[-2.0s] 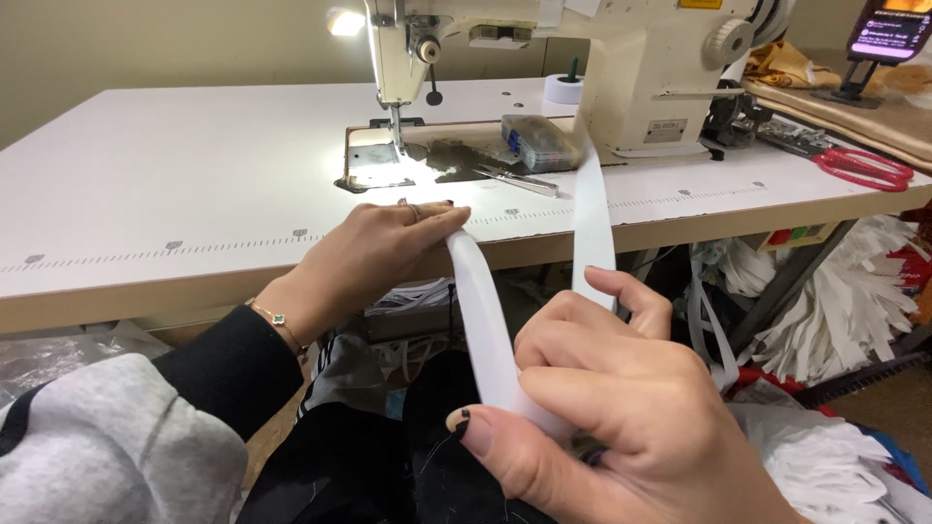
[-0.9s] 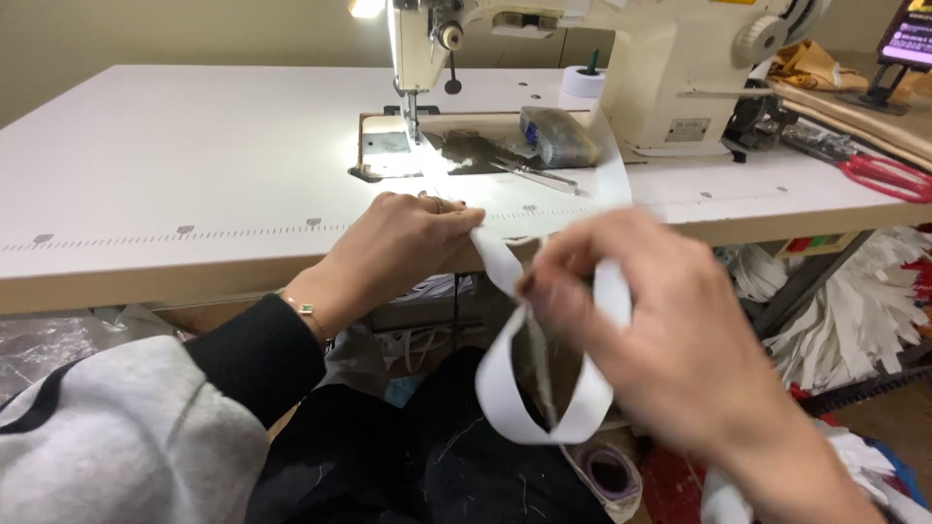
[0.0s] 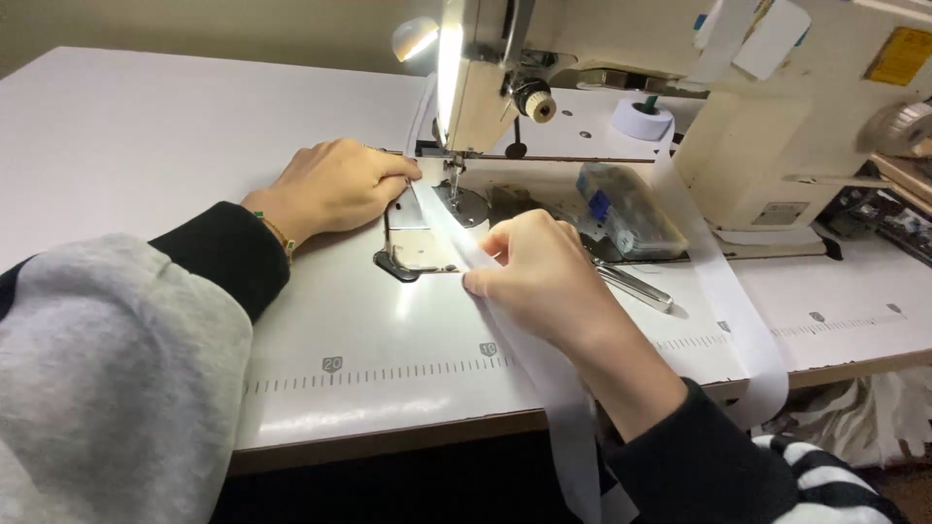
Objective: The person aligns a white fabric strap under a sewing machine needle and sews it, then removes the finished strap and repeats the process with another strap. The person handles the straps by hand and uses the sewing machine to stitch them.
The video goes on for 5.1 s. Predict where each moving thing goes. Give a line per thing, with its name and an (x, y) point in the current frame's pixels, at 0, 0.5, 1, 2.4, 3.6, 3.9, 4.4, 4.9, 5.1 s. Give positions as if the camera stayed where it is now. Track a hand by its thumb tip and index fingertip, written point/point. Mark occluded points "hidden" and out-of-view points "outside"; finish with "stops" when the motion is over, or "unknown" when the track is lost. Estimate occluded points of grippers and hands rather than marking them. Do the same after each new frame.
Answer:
long white fabric strap: (475, 262) (441, 279) (478, 240) (502, 277) (511, 273) (511, 279) (510, 280) (516, 311) (542, 309)
white cord: (511, 347) (452, 251) hidden hidden (525, 268) (532, 281) (527, 279) (528, 297) hidden
left hand: (400, 175)/(420, 182) (413, 190)/(426, 179) (416, 186)/(425, 181) (478, 213)/(446, 147) (476, 214)/(454, 222) (474, 222)/(475, 224) (472, 217)/(465, 229) (481, 246)/(510, 251) (499, 251)/(493, 257)
right hand: (476, 282)/(473, 271) (472, 295)/(459, 282) (493, 269)/(483, 262) (512, 315)/(499, 352) (498, 313)/(537, 351) (507, 323)/(543, 358) (503, 318)/(560, 350) (495, 366)/(571, 400) (532, 341)/(642, 389)

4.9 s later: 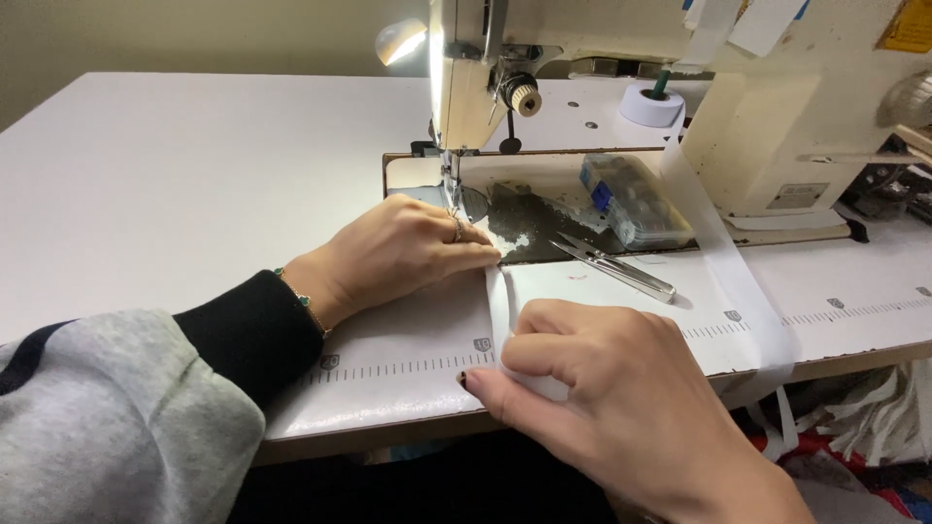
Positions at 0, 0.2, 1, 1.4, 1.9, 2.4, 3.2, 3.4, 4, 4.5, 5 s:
long white fabric strap: (501, 313) (527, 310) (548, 368) (564, 383) (536, 414) (558, 419) (567, 419) (560, 437) (561, 427) (545, 411) (549, 330)
white cord: (513, 298) hidden hidden hidden (568, 461) (602, 452) (615, 468) (604, 516) (606, 489) (584, 469) (649, 512)
left hand: (468, 247)/(497, 251) (485, 251)/(480, 258) (465, 264)/(519, 257) (488, 267)/(478, 279) (467, 292)/(500, 285) (466, 282)/(506, 276) (468, 284)/(516, 274) (472, 314)/(528, 298) (470, 296)/(518, 279) (461, 285)/(513, 275) (486, 253)/(484, 261)
right hand: (475, 371)/(554, 404) (514, 344)/(625, 391) (530, 454)/(667, 503) (575, 480)/outside outside outside outside outside outside outside (527, 377)/(636, 384)

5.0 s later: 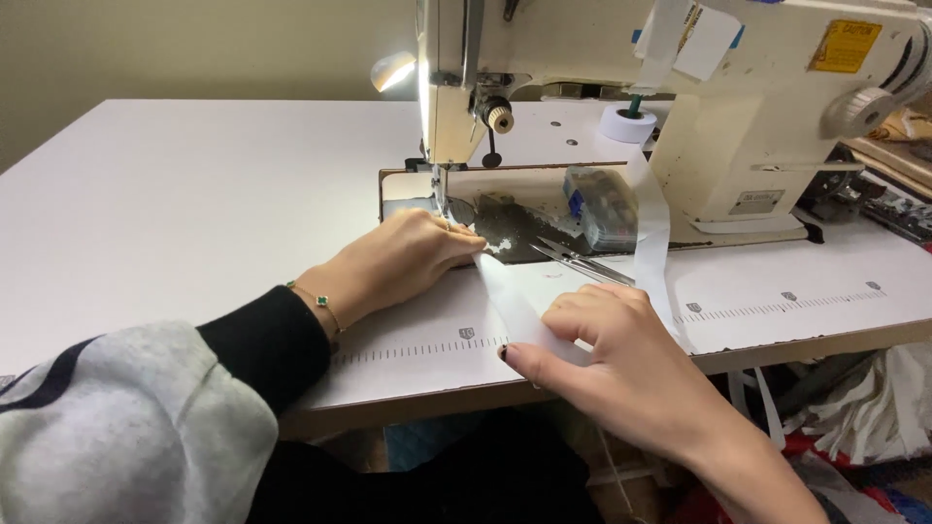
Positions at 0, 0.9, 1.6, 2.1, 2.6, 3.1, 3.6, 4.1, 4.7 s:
long white fabric strap: (524, 311) (598, 444) stops
white cord: (612, 466) hidden (655, 447) (642, 356) outside (728, 364) (872, 338) outside (753, 468)
left hand: (471, 251)/(470, 258) (668, 435)/(679, 463) outside (711, 301)/(845, 416) outside (873, 509)/(838, 433) outside outside (764, 414)/(799, 487)
right hand: (504, 351)/(596, 352) (650, 485)/(645, 496) outside/(748, 480) outside/(740, 506) outside outside outside outside outside

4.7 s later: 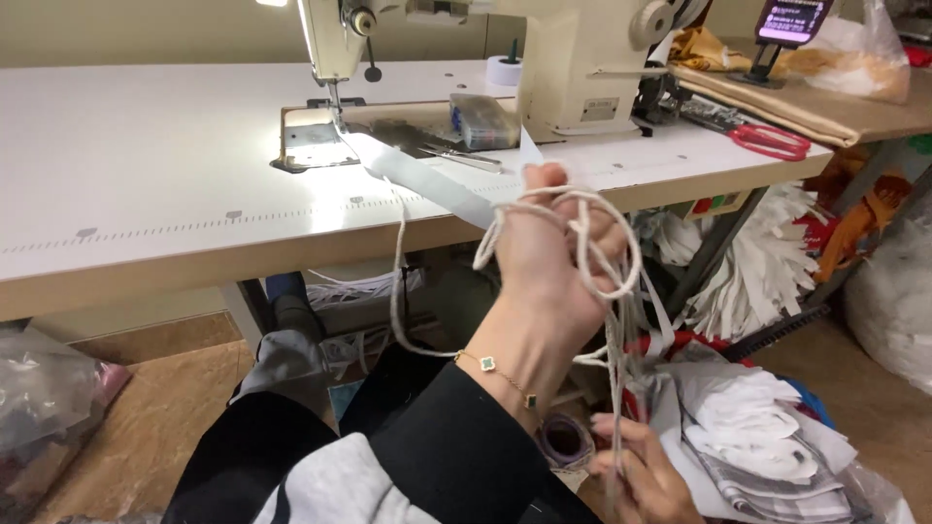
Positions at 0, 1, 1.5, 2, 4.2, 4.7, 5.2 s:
long white fabric strap: (444, 192) (444, 192) (444, 192) (444, 192) (444, 192) (443, 187) (403, 278)
white cord: (575, 240) (645, 345) (620, 151) (590, 350) (662, 405) (418, 236) (416, 227)
left hand: (555, 169)/(565, 191) (701, 420)/(686, 341) (626, 115)/(662, 98) (668, 373)/(676, 300) (640, 429)/(688, 394) (502, 194)/(521, 211) (438, 309)/(460, 312)
right hand: (608, 472)/(592, 469) (732, 292)/(710, 305) (525, 425)/(543, 459) (658, 229)/(644, 269) unknown

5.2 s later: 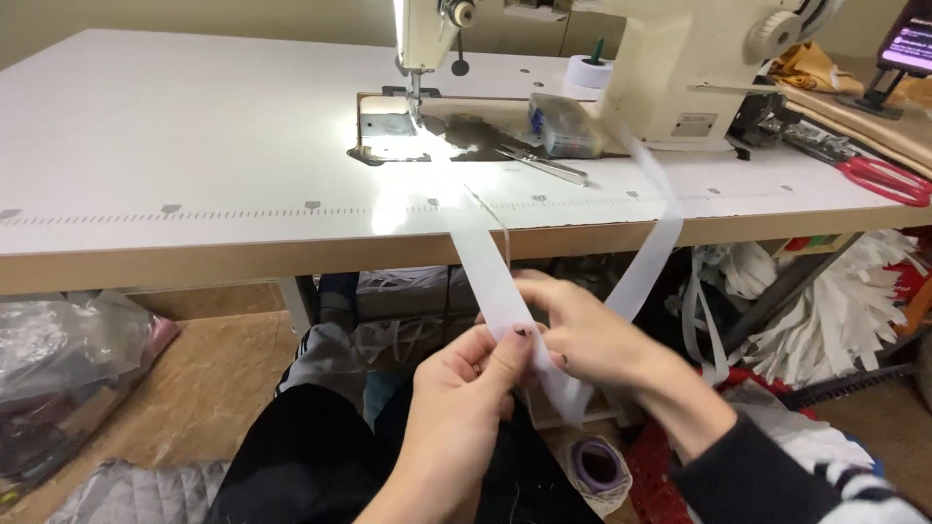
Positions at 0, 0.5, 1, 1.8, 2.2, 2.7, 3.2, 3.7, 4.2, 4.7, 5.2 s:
long white fabric strap: (495, 291) (551, 265) (530, 342) (536, 279) (524, 281) (542, 274) (547, 272) (533, 295) (548, 270) (542, 277) (552, 266)
white cord: (502, 233) (611, 439) (536, 379) (547, 286) (522, 298) (562, 290) (623, 456) (542, 331) (558, 302) (550, 324) (605, 435)
left hand: (525, 327)/(544, 331) (592, 409)/(600, 385) (448, 221)/(474, 194) (454, 203)/(475, 195) (465, 234)/(490, 208) (451, 223)/(489, 197) (448, 191)/(483, 196) (461, 234)/(498, 205) (440, 207)/(488, 188) (446, 218)/(490, 199) (463, 214)/(488, 197)
right hand: (523, 340)/(481, 315) (575, 314)/(557, 348) (508, 491)/(639, 511) (517, 359)/(626, 403) (486, 356)/(615, 379) (540, 359)/(599, 421) (567, 354)/(614, 440) (523, 386)/(594, 456) (549, 358)/(611, 436) (542, 367)/(603, 442) (559, 348)/(644, 396)

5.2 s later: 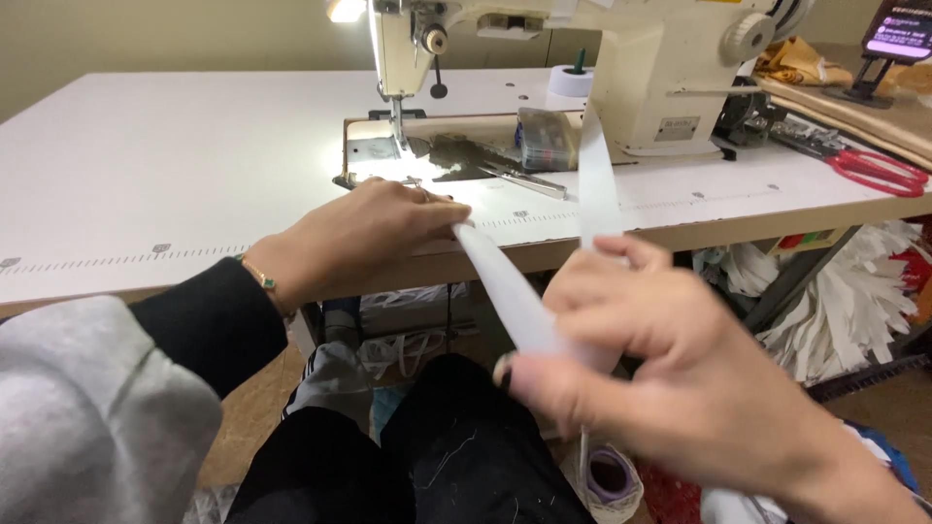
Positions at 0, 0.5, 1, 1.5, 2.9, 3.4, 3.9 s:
long white fabric strap: (510, 294) (523, 314) (564, 276) (539, 313) (516, 294) (513, 306) (501, 325)
white cord: (584, 454) (601, 486) (641, 448) hidden (593, 460) (542, 338) hidden
left hand: (446, 239)/(469, 220) (444, 245)/(481, 212) (453, 234)/(459, 237) (446, 240)/(479, 226) (451, 247)/(479, 228) (449, 257)/(484, 226) (453, 260)/(477, 232)
right hand: (514, 376)/(600, 418) (521, 410)/(602, 450) (568, 390)/(626, 450) (553, 436)/(647, 468) (514, 373)/(589, 432) (504, 398)/(618, 431) (499, 432)/(604, 457)

